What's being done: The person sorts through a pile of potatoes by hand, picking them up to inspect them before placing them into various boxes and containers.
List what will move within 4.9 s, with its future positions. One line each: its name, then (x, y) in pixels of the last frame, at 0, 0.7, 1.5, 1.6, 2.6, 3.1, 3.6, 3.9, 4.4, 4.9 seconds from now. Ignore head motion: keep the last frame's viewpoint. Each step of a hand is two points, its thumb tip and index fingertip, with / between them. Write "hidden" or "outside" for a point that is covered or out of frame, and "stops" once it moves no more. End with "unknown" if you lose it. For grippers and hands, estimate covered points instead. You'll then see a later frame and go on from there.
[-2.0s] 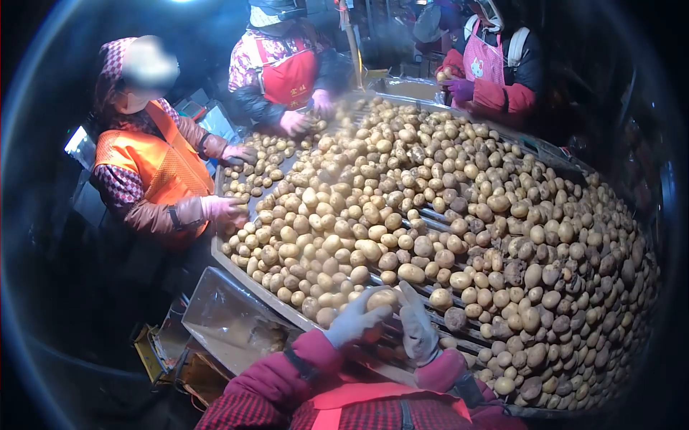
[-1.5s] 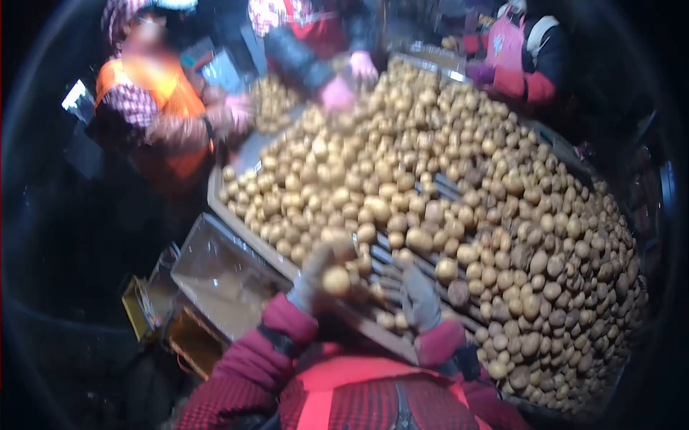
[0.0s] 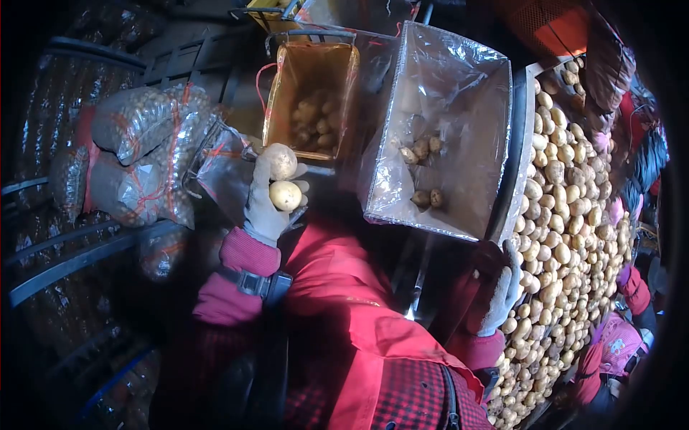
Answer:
large round tan potato: (279, 161) (269, 135) hidden hidden hidden hidden hidden hidden hidden hidden
smooth yellow potato: (285, 196) (273, 166) (381, 96) (407, 97) hidden hidden hidden hidden hidden hidden
left hand: (264, 159)/(288, 155) (251, 127)/(275, 127) (388, 103)/(381, 62) (415, 109)/(410, 66) (563, 299)/(578, 295) (580, 269)/(594, 272) (598, 248)/(602, 253) (585, 258)/(590, 262) (585, 295)/(595, 302) (577, 340)/(588, 339)
right hand: (509, 271)/(505, 244) (502, 267)/(502, 249) (507, 270)/(504, 250) (506, 274)/(504, 254) (506, 367)/(513, 352) (516, 369)/(520, 355) (531, 352)/(535, 338) stops

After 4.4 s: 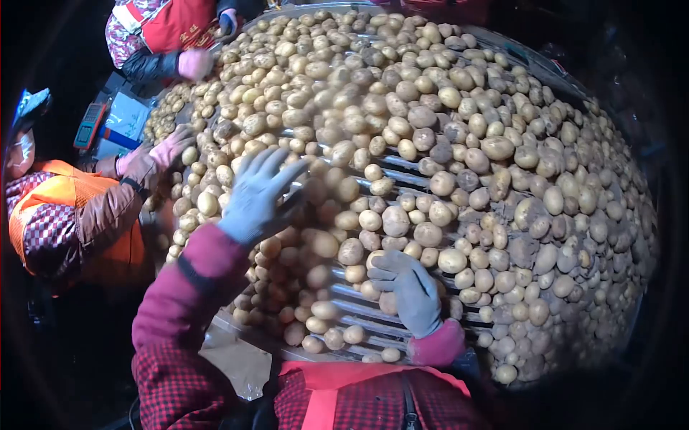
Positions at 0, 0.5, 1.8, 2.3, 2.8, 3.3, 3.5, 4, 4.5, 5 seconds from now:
left hand: (299, 192)/(305, 160) (420, 92)/(418, 60) (393, 107)/(397, 86) (326, 107)/(325, 94) (261, 166)/(266, 142) (359, 193)/(358, 154) (364, 237)/(365, 189) (309, 165)/(315, 128) (283, 167)/(285, 149) (328, 164)/(332, 135)

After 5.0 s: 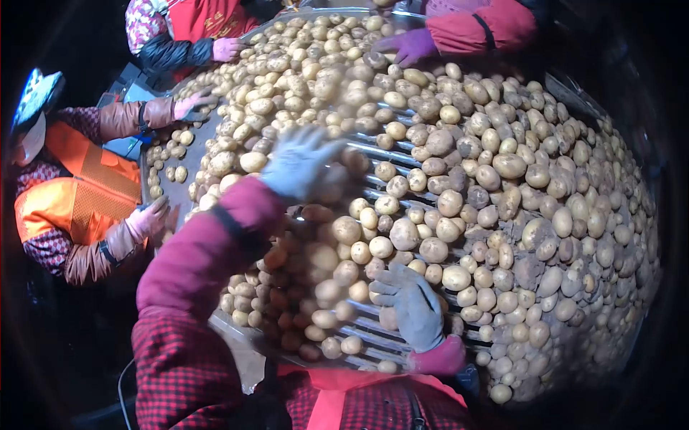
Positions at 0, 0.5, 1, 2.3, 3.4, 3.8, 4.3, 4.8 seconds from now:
bunch of small potatoes: hidden hidden hidden (415, 307) (415, 308) (414, 306) (419, 312) (422, 324)
left hand: (337, 173)/(342, 143) (340, 205)/(345, 194) (281, 153)/(288, 137) (366, 156)/(362, 120) (327, 121)/(329, 115) (337, 156)/(343, 144) (339, 185)/(345, 171) (334, 175)/(332, 160)
right hand: (407, 284)/(391, 267) (405, 285)/(393, 266) (411, 286)/(394, 267) (425, 276)/(397, 262) (389, 312)/(395, 262) (414, 278)/(388, 261) (440, 273)/(396, 268) (441, 289)/(405, 276)

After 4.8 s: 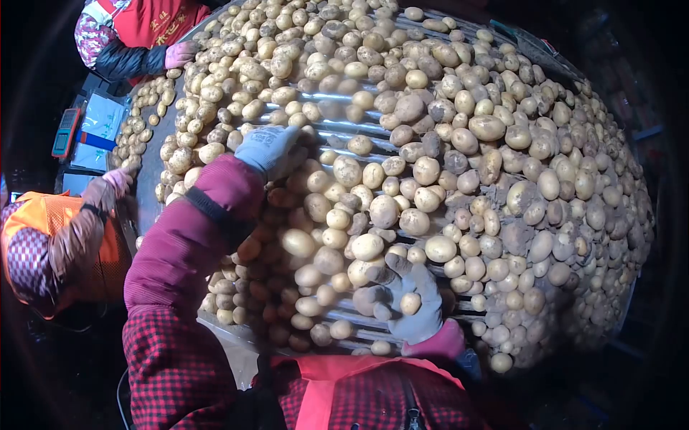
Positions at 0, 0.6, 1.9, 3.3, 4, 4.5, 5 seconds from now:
bunch of small potatoes: (410, 303) (414, 306) (405, 296) (423, 306) stops
left hand: (298, 154)/(295, 139) (334, 158)/(334, 148) (326, 221)/(340, 193) (412, 268)/(432, 234) (306, 192)/(309, 167) (431, 159)/(447, 143) (396, 180)/(397, 157)
right hand: (426, 264)/(386, 254) (430, 267)/(388, 257) (426, 265)/(394, 268) (449, 285)/(413, 272) (449, 279)/(412, 272) (448, 281)/(414, 280) (441, 276)/(410, 280)

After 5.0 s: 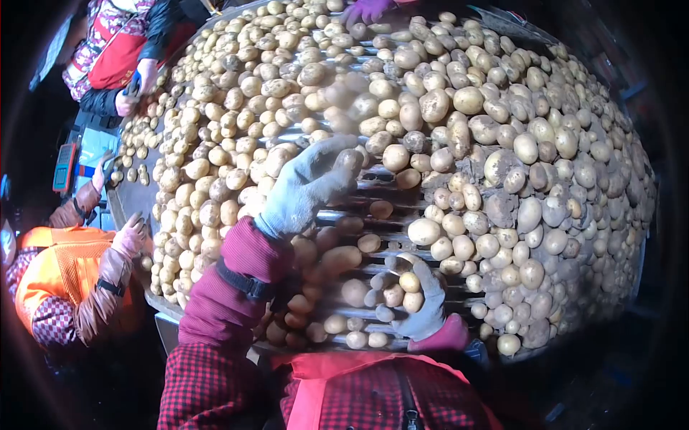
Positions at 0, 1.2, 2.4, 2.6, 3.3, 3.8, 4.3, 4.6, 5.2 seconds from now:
bunch of small potatoes: (406, 292) (398, 293) (283, 381) (284, 382) (343, 406) (427, 354) (390, 358) (380, 366) (424, 332)
muddy blemished potato: (348, 163) (229, 306) outside hidden hidden hidden hidden hidden hidden
left hand: (350, 164)/(355, 144) (209, 308)/(219, 280) outside outside (264, 400)/(247, 394) (356, 334)/(370, 324) (359, 385)/(364, 362) (310, 326)/(289, 296) (308, 313)/(312, 290)
right hand: (421, 257)/(390, 264) (415, 266)/(380, 261) (263, 369)/(255, 372) (262, 371)/(256, 375) (329, 399)/(317, 387) (446, 331)/(411, 331) (392, 343)/(363, 331) (382, 340)/(351, 349) (436, 300)/(405, 304)

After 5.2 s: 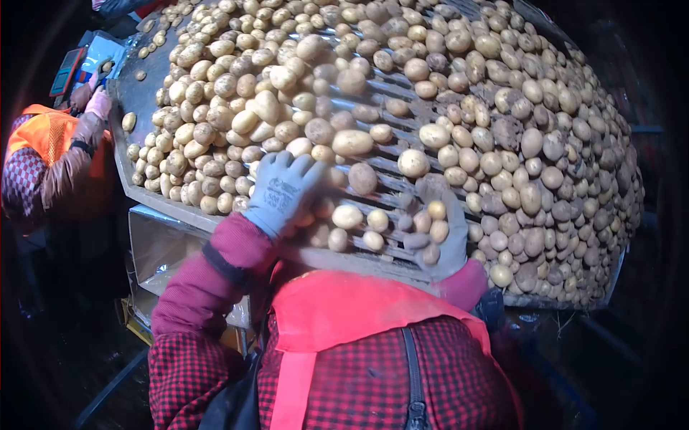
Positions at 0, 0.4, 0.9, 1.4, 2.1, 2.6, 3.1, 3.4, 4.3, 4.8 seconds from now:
bunch of small potatoes: (432, 224) (427, 218) (425, 220) (456, 214) (449, 212) (415, 187) (421, 186) (418, 186) (409, 195) (409, 192)
left hand: (306, 194)/(319, 165) (305, 196)/(316, 171) (393, 217)/(411, 185) (338, 189)/(349, 173) (377, 236)/(385, 226) (375, 142)/(394, 107) (305, 50)/(312, 31) (319, 58)/(326, 35) (265, 129)/(278, 127) (194, 43)/(184, 38)
right hand: (448, 187)/(414, 191) (448, 188)/(415, 179) (452, 193)/(423, 187) (484, 189)/(455, 177) (476, 185)/(445, 175) (439, 163)/(403, 161) (441, 159)/(407, 156) (439, 161)/(407, 161) (427, 164)/(394, 163) (431, 162)/(399, 158)

